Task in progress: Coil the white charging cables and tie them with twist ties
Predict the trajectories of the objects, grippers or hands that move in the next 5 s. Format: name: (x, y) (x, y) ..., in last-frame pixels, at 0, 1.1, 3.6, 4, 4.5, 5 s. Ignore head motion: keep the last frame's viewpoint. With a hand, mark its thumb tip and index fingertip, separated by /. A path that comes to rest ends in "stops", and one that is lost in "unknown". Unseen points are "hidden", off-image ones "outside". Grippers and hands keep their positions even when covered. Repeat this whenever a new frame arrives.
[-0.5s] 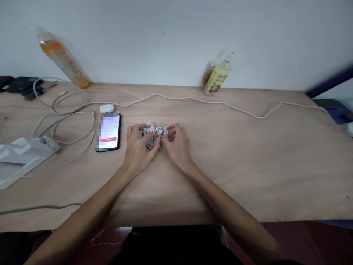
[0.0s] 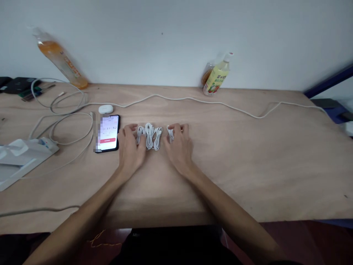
coiled white charging cable: (170, 135) (170, 131) (174, 133) (180, 142) (178, 144) (174, 145)
left hand: (142, 136)/(138, 128) (145, 135)/(140, 128) (172, 140)/(174, 132) (180, 143)/(181, 139) stops
right hand: (168, 136)/(166, 131) (156, 136)/(158, 139) (150, 229)/(124, 235) (188, 138)/(181, 138) (184, 143)/(180, 144) (180, 146)/(181, 148)

